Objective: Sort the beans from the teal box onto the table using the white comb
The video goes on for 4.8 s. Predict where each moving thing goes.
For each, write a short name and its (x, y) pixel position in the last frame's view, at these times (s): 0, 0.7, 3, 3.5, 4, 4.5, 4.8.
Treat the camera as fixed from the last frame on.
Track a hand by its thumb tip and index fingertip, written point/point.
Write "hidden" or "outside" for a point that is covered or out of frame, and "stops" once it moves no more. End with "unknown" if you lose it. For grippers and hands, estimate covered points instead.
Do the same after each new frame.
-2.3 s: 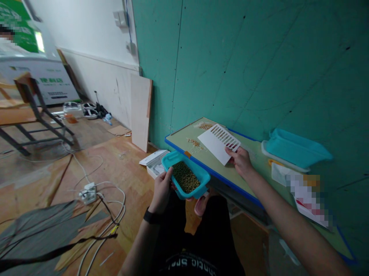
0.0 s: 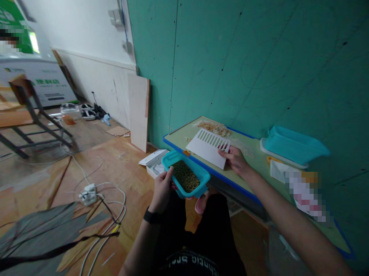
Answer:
white slotted comb: (208, 148) (206, 149) (188, 147) (194, 143) (204, 137) (229, 139) (207, 130)
right hand: (217, 151)/(217, 149) (215, 152)/(215, 151) (189, 161)/(188, 156) (195, 154)/(193, 154) (211, 149)/(207, 148) (237, 149)/(234, 149) (214, 134)/(215, 134)

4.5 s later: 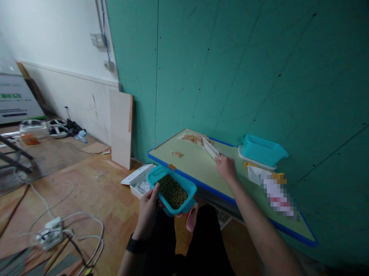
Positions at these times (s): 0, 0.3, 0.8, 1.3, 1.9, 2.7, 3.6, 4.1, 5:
white slotted comb: (211, 150) (191, 142) (179, 142) (177, 144) (176, 145) (174, 148) (176, 151) (186, 155) (181, 157)
left hand: (161, 184)/(161, 196) (161, 185)/(161, 196) (162, 186)/(163, 197) (163, 186)/(163, 197) (162, 186)/(162, 198) (162, 186)/(161, 199) (160, 185)/(160, 197) (160, 186)/(161, 197) (155, 180)/(155, 190)
right hand: (219, 158)/(217, 159) (197, 146)/(198, 146) (185, 145)/(186, 144) (183, 146)/(184, 145) (181, 147)/(183, 146) (179, 149)/(181, 149) (182, 153)/(184, 152) (193, 158)/(195, 158) (188, 161)/(190, 160)

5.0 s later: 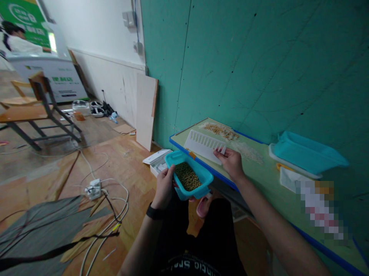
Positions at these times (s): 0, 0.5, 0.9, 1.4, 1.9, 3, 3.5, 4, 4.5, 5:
white slotted comb: (205, 146) (229, 144) (223, 146) (221, 147) (220, 152) (209, 143) (207, 145) (222, 139) (220, 141) (219, 142)
left hand: (177, 165)/(176, 173) (181, 165)/(178, 175) (183, 167)/(181, 179) stops
right hand: (213, 151)/(213, 151) (236, 148)/(238, 148) (232, 151)/(233, 150) (229, 153)/(231, 152) (230, 157)/(230, 154) (217, 146)/(217, 145) (216, 150)/(216, 148) (229, 145)/(230, 143) (228, 145)/(228, 144) (226, 146)/(227, 144)

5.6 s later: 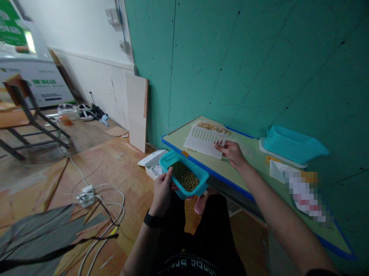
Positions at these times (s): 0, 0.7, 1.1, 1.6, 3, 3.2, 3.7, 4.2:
white slotted comb: (205, 143) (203, 151) (210, 138) (209, 140) (200, 150) (197, 150) (170, 147) (177, 138)
right hand: (214, 146)/(214, 144) (210, 155)/(211, 154) (217, 142)/(218, 142) (215, 144)/(217, 143) (209, 155)/(209, 152) (204, 157)/(204, 155) (183, 158)/(177, 153) (180, 146)/(179, 145)

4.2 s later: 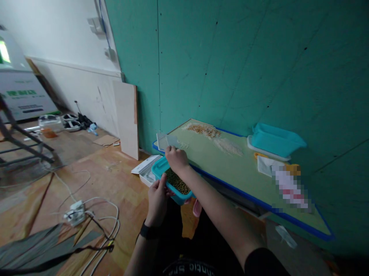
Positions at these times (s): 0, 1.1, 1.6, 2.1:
white slotted comb: (168, 143) (212, 142) (230, 138) (219, 152)
right hand: (171, 151)/(171, 150) (220, 151)/(218, 151) (235, 143)/(236, 146) (229, 157)/(227, 155)

